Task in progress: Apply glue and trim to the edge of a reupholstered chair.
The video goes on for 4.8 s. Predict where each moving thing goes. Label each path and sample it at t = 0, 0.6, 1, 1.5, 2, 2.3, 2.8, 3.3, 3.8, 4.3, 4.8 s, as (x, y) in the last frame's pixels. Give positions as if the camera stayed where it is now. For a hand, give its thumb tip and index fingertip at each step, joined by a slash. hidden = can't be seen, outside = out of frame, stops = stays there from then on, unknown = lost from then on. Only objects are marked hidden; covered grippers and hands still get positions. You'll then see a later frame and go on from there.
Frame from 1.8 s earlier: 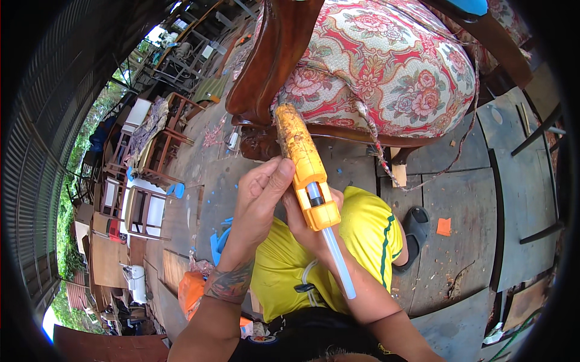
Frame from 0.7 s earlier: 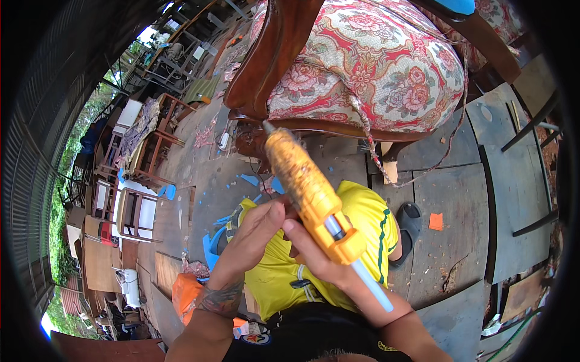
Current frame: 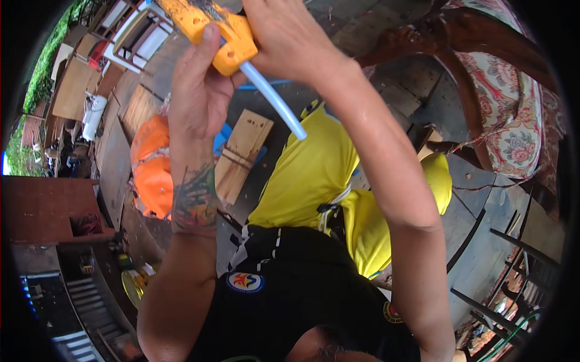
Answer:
yellow hot glue gun: (210, 27) (250, 124) (256, 135) hidden hidden hidden hidden hidden hidden hidden hidden
floral fabric trim cord: (460, 147) (460, 147) (461, 146) (461, 144) (492, 94) (466, 122) (476, 67) (494, 69) (480, 67) (449, 105) (447, 112)
left hand: (201, 29)/(232, 19) (252, 114)/(243, 124) (257, 123)/(251, 122) (395, 54)/(398, 53) (515, 99)/(505, 93) (507, 86)/(503, 85) (492, 74)/(501, 64) (509, 89)/(506, 83) (502, 87)/(504, 81) (485, 64)/(496, 64) (465, 60)/(478, 59)
right hand: (242, 35)/outside (375, 111)/(368, 83) (412, 155)/(412, 139) (511, 114)/(505, 127) (515, 122)/(508, 124) (521, 117)/(522, 118) (507, 97)/(515, 94) (507, 99)/(514, 95) (506, 87)/(517, 75) (502, 87)/(514, 72) unknown

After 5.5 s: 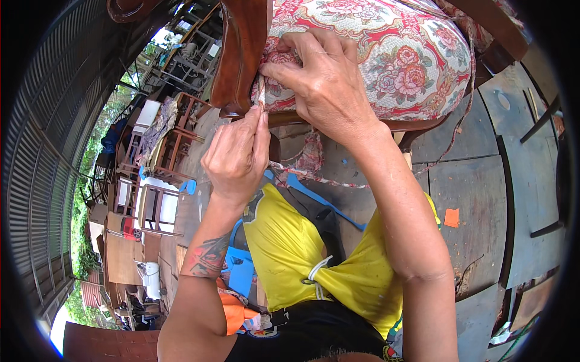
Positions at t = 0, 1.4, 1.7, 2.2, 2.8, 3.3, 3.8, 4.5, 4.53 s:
floral fabric trim cord: (281, 167) (283, 160) (283, 159) (283, 157) (288, 158) (287, 158) (293, 144) (286, 132) (286, 132)
left hand: (258, 118)/(257, 106) (256, 120)/(257, 98) (256, 118)/(257, 99) (252, 121)/(257, 97) (255, 118)/(253, 95) (255, 119)/(254, 96) (263, 112)/(256, 111) stops
right hand: (290, 82)/(274, 71) (282, 97)/(275, 88) (281, 99)/(274, 87) (280, 99)/(273, 88) (288, 100)/(267, 90) (280, 102)/(271, 89) stops

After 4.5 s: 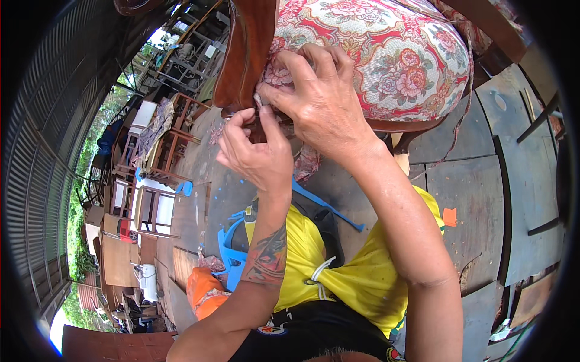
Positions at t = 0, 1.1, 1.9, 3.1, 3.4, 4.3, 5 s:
floral fabric trim cord: (288, 132) (289, 134) (293, 133) (302, 141) (284, 133) (289, 127) (336, 148)
left hand: (263, 110)/(259, 109) (262, 109)/(259, 92) (262, 109)/(261, 90) (264, 109)/(263, 91) (269, 103)/(266, 90) (269, 105)/(264, 93) (259, 110)/(254, 97)
right hand: (281, 104)/(273, 91) (284, 93)/(279, 78) (311, 87)/(293, 65) (327, 75)/(326, 68) (281, 154)/(291, 153) (307, 87)/(311, 75) (271, 113)/(271, 90)

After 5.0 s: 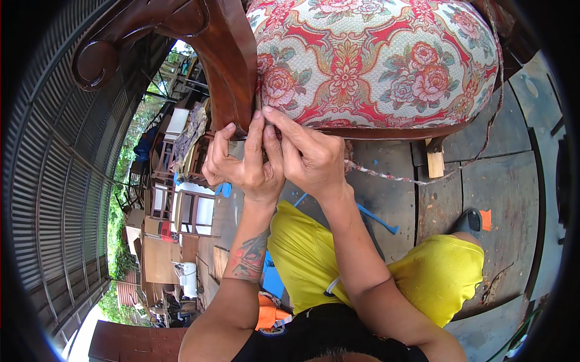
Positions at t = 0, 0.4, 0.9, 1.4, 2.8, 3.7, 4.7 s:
floral fabric trim cord: (352, 165) (351, 165) (348, 165) (348, 165) (357, 166) (362, 169) (290, 140)
right hand: (279, 133)/(272, 110) (278, 131)/(267, 105) (262, 137)/(257, 100) (254, 151)/(259, 112) (267, 144)/(262, 106) (263, 140)/(259, 113) (304, 117)/(284, 106)

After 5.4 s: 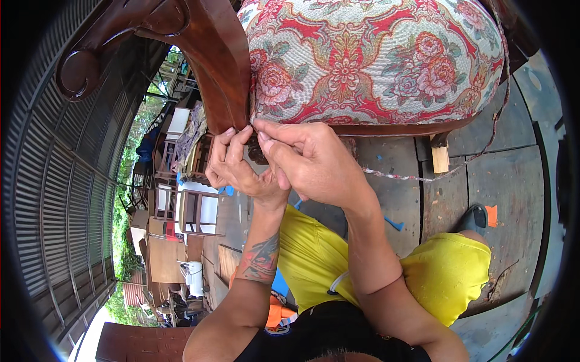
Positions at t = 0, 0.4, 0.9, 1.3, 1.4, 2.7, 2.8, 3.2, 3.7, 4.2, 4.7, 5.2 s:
floral fabric trim cord: (367, 171) (365, 167) (365, 166) (309, 176) stops
left hand: (284, 144)/(246, 129) (284, 143)/(243, 128) (286, 161)/(242, 132) (274, 165)/(236, 158) (266, 170)/(237, 164) (314, 223)/(322, 225) (314, 225)/(322, 227) (315, 228)/(323, 230) (318, 220)/(326, 222) (319, 215)/(327, 218) (317, 226)/(325, 228) (315, 229)/(323, 230)
right hand: (272, 145)/(257, 135) (271, 148)/(267, 152) (266, 138)/(255, 110) (276, 134)/(265, 108) (284, 127)/(271, 102) (308, 120)/(269, 106) (306, 120)/(269, 106) (305, 114)/(269, 106) (299, 126)/(263, 112) (296, 129)/(266, 112) (307, 117)/(267, 106) (312, 112)/(268, 103)

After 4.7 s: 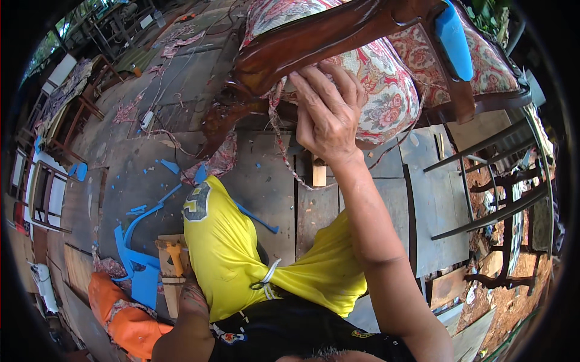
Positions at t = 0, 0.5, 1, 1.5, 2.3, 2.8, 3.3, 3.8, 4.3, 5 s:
floral fabric trim cord: (285, 154) (285, 154) (285, 154) (279, 157) (264, 148) (264, 147) (271, 144) (274, 129) (287, 158) (288, 165)
left hand: (199, 223)/(208, 226) (197, 226)/(206, 228) (180, 184)/(188, 178) (267, 154)/(276, 152) (244, 145)/(258, 147) (250, 139)/(259, 134) (255, 135)/(260, 135) (266, 124)/(258, 112) (259, 104)/(255, 98) (254, 99)/(253, 101)

